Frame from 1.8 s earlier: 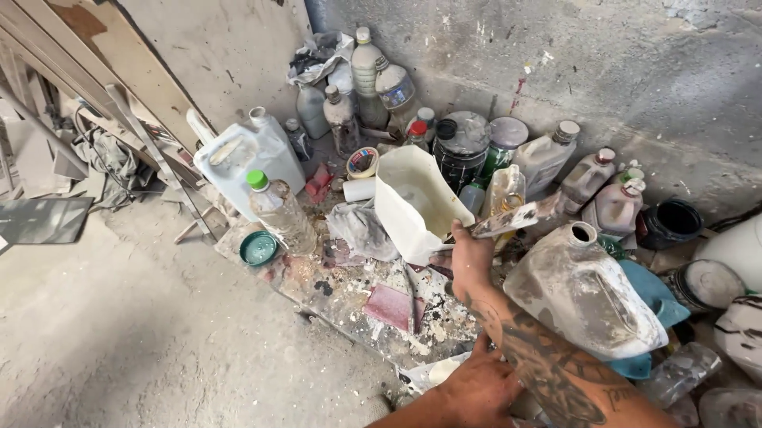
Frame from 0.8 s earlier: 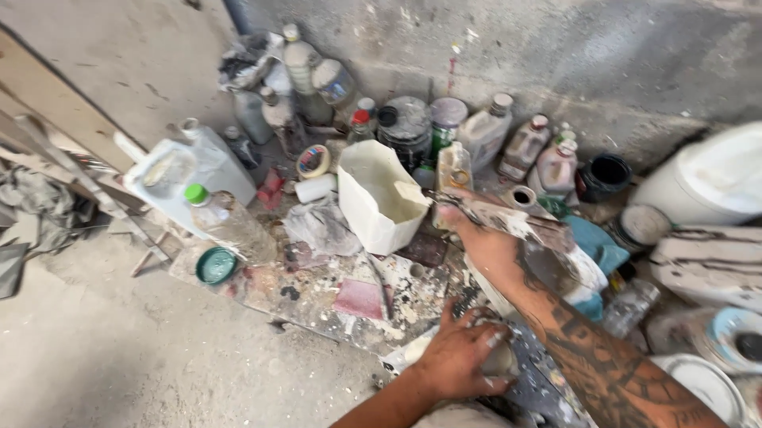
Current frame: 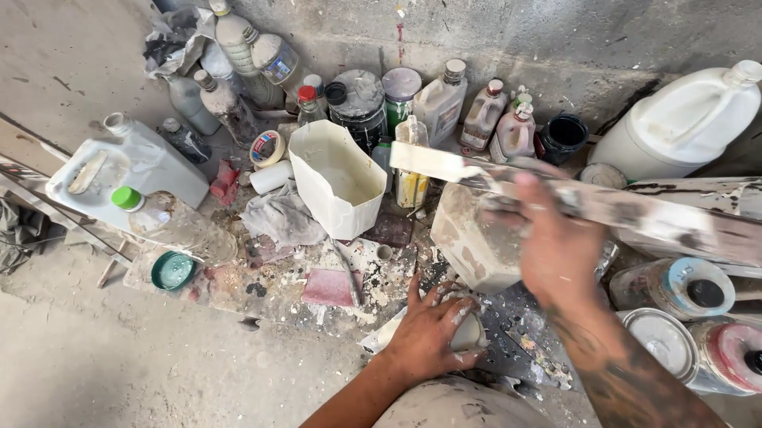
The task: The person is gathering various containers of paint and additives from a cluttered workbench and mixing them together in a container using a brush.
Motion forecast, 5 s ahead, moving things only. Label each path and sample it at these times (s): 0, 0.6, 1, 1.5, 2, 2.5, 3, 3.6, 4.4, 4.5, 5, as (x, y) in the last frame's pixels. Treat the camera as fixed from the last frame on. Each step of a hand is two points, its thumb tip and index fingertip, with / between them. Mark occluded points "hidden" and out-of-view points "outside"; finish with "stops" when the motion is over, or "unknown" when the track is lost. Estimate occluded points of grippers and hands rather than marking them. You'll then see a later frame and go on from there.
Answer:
paint-stained wooden stir stick: (571, 201) (629, 384) (589, 383) (609, 380) (612, 379) (607, 372) (603, 369) stops
right hand: (520, 188)/(512, 171) (636, 402)/(615, 370) (568, 388)/(543, 348) (571, 387)/(548, 348) (575, 387)/(549, 347) (574, 384)/(545, 345) (571, 378)/(537, 341) (565, 385)/(532, 347) (564, 380)/(529, 346) stops

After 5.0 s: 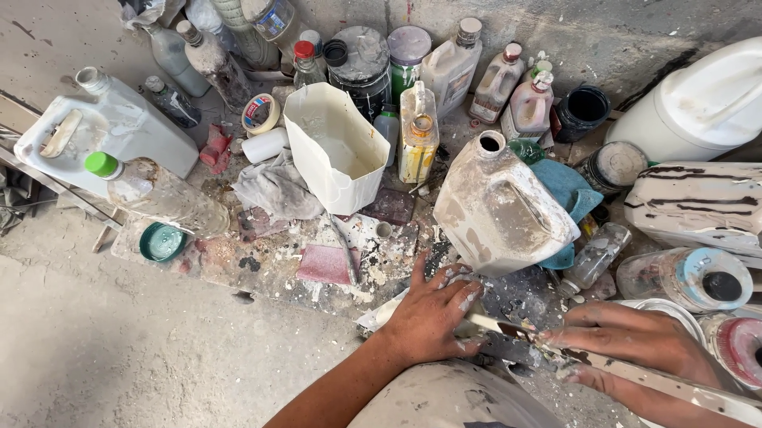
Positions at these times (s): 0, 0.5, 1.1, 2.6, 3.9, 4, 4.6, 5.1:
paint-stained wooden stir stick: (613, 367) (614, 368) (613, 371) (620, 356) (422, 112) (396, 128) (391, 151) (391, 151)
white mesh straining cloth: (382, 314) (382, 314) (382, 314) (382, 314) (382, 314) (382, 314) (382, 314) (456, 330)
right hand: (571, 373)/(536, 334) (569, 377)/(534, 339) (569, 383)/(533, 347) (617, 374)/(583, 335) (377, 126)/(387, 125) (377, 136)/(379, 135) (492, 326)/(489, 329) (480, 339)/(484, 350)

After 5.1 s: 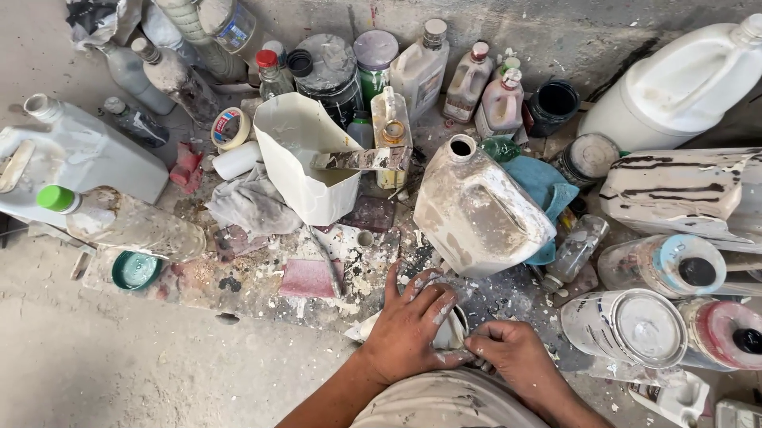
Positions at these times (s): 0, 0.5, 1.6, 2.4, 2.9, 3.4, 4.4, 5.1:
white mesh straining cloth: (443, 333) (441, 323) (420, 321) (384, 315) (217, 144) (254, 174) stops
clear plastic bottle: (131, 225) (131, 225) (131, 225) (131, 225) (131, 225) (131, 225) (131, 225) (61, 230)
green bottle cap: (55, 197) (55, 197) (55, 197) (55, 197) (55, 197) (55, 197) (55, 197) outside
left hand: (466, 355)/(458, 294) (450, 365)/(434, 285) (351, 340)/(352, 338) (295, 309)/(296, 307) (102, 100)/(99, 84) (224, 180)/(220, 170) (257, 289)/(257, 290) (103, 209)/(73, 217)
right hand: (466, 342)/(470, 353) (470, 337)/(470, 344) (469, 320)/(470, 318) (448, 301)/(443, 304) (310, 131)/(324, 147) (417, 199)/(417, 141) unknown

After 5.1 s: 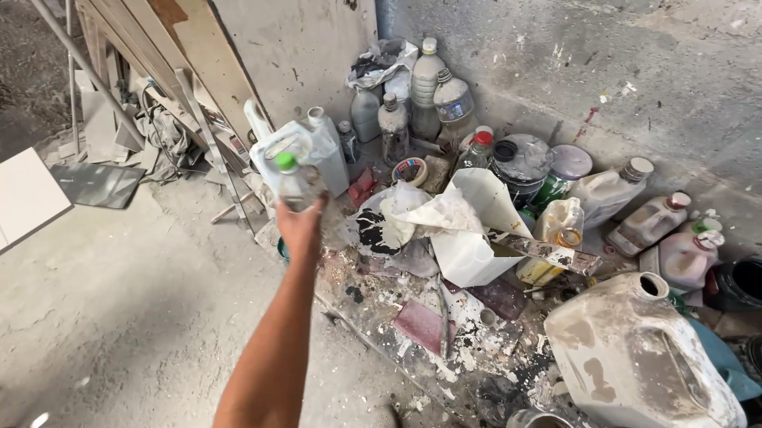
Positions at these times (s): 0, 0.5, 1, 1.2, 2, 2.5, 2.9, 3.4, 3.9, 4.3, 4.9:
clear plastic bottle: (301, 200) (392, 306) (415, 368) (424, 373) (483, 400) (524, 403) (528, 397) (552, 402) (552, 405) (587, 406) (593, 408)
green bottle cap: (286, 160) (421, 291) (475, 361) (490, 365) outside stops
left hand: (330, 197)/(305, 193) (395, 323)/(385, 272) (425, 405)/(410, 324) (439, 418)/(414, 323) outside/(465, 368) outside/(482, 386) outside/(478, 388) (469, 424)/(480, 387) (465, 424)/(481, 390) (483, 393)/(486, 391) (485, 394)/(488, 390)

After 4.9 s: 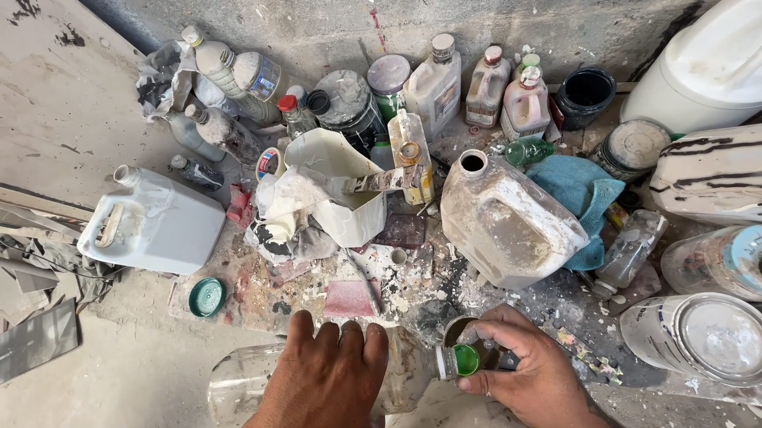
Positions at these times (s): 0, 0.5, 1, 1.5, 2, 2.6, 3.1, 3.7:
clear plastic bottle: (327, 377) (325, 378) (324, 377) (327, 376) (360, 361) (368, 367) (403, 365) (378, 345)
green bottle cap: (464, 359) (464, 359) (465, 356) (468, 356) (498, 347) (496, 353) (474, 354) (433, 335)
left hand: (359, 360)/(358, 356) (361, 354)/(358, 355) (359, 352)/(358, 354) (352, 352)/(355, 355) (379, 402)/(346, 325) (391, 408)/(342, 334) (429, 405)/(410, 325) (409, 379)/(363, 316)
right hand: (458, 378)/(462, 330) (456, 378)/(458, 331) (456, 376)/(457, 330) (461, 376)/(457, 331) (505, 362)/(492, 323) (504, 379)/(491, 331) (499, 381)/(452, 349) (415, 305)/(451, 343)

